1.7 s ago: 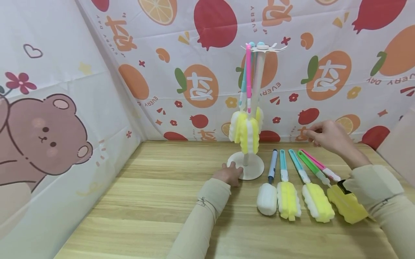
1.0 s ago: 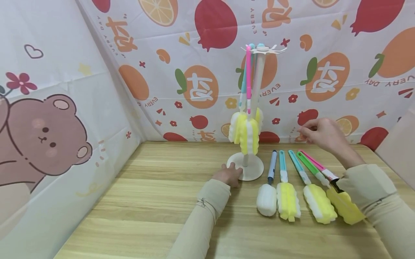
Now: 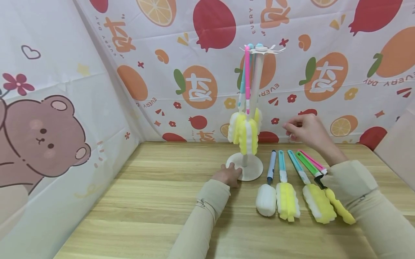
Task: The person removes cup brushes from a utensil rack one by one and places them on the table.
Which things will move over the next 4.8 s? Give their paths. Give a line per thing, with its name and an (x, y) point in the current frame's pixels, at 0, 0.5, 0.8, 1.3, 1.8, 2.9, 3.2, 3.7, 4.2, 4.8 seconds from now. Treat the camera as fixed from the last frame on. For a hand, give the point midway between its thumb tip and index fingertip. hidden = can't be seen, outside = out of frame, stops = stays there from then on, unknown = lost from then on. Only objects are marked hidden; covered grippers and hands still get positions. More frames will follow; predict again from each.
pink-handled yellow sponge brush: (248, 112) (248, 112) (248, 112) (248, 112) (248, 112) (247, 112) (244, 109) (241, 114) (254, 122) (262, 127)
right hand: (274, 128) (264, 123) (259, 121) (250, 119) (240, 111) (235, 110) (232, 110) (230, 116) (242, 124) (250, 129)

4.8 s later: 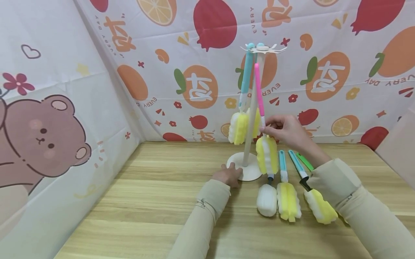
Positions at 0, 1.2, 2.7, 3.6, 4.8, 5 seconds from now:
pink-handled yellow sponge brush: (263, 127) (281, 129) (300, 144) (302, 154) (300, 163) (299, 164)
right hand: (251, 129) (270, 130) (287, 146) (289, 157) (290, 167) (288, 169)

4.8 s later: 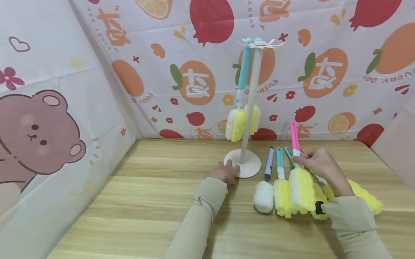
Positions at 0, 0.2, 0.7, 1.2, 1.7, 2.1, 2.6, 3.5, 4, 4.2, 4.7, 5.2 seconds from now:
pink-handled yellow sponge brush: (297, 160) (296, 161) (294, 166) (293, 170) (294, 171) (296, 172) stops
right hand: (286, 164) (285, 166) (285, 171) (284, 174) (285, 175) (288, 176) (294, 174) (298, 167) (296, 162) (296, 157) (285, 143) (282, 132)

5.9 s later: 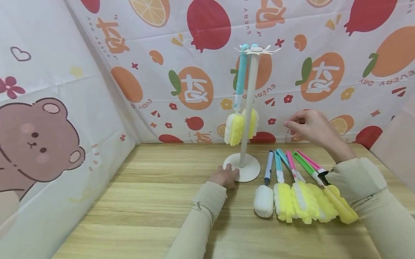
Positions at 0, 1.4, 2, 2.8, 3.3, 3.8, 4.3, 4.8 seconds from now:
teal-handled yellow sponge brush: (251, 104) (251, 104) (251, 104) (251, 104) (252, 102) (253, 102) (259, 98) (267, 100)
right hand: (275, 126) (261, 112) (255, 105) (249, 99) (241, 96) (244, 97) (249, 92) (258, 94)

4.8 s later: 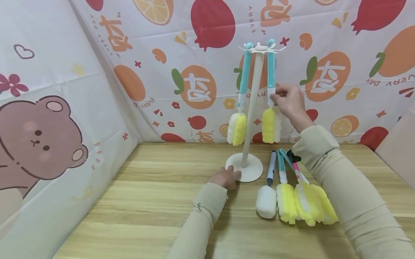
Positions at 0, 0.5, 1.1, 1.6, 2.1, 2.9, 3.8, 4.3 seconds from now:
teal-handled yellow sponge brush: (271, 99) (283, 104) (292, 109) (297, 113) (304, 114) (316, 123) (328, 128) (334, 133)
right hand: (262, 94) (273, 98) (282, 104) (288, 107) (295, 108) (307, 118) (319, 124) (323, 129)

